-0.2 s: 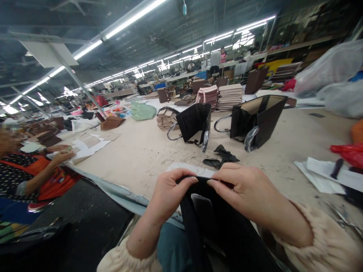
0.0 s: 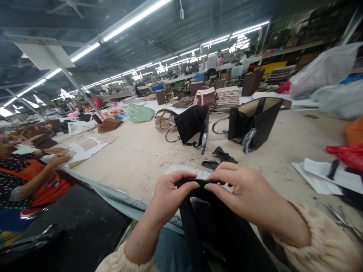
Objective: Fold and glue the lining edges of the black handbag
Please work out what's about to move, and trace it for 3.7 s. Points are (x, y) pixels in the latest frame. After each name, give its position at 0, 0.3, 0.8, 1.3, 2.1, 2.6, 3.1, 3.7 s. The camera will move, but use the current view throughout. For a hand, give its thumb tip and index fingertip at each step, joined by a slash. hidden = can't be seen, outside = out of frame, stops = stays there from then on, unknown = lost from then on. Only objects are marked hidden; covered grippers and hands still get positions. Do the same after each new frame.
black handbag with black lining: (218, 230) (225, 228) (228, 225) (231, 228) (233, 234) (234, 234) (229, 232) (233, 234)
left hand: (197, 183)/(198, 178) (201, 181)/(202, 180) (203, 177)/(204, 178) (207, 180)/(205, 178) (199, 179)/(197, 178) (196, 176)/(194, 176) (200, 177)/(197, 173) (207, 177)/(205, 174)
right hand: (210, 185)/(208, 184) (210, 181)/(209, 185) (211, 178)/(211, 183) (217, 178)/(213, 181) (220, 183)/(213, 178) (218, 178)/(215, 181) (217, 176)/(216, 180) (218, 175)/(218, 181)

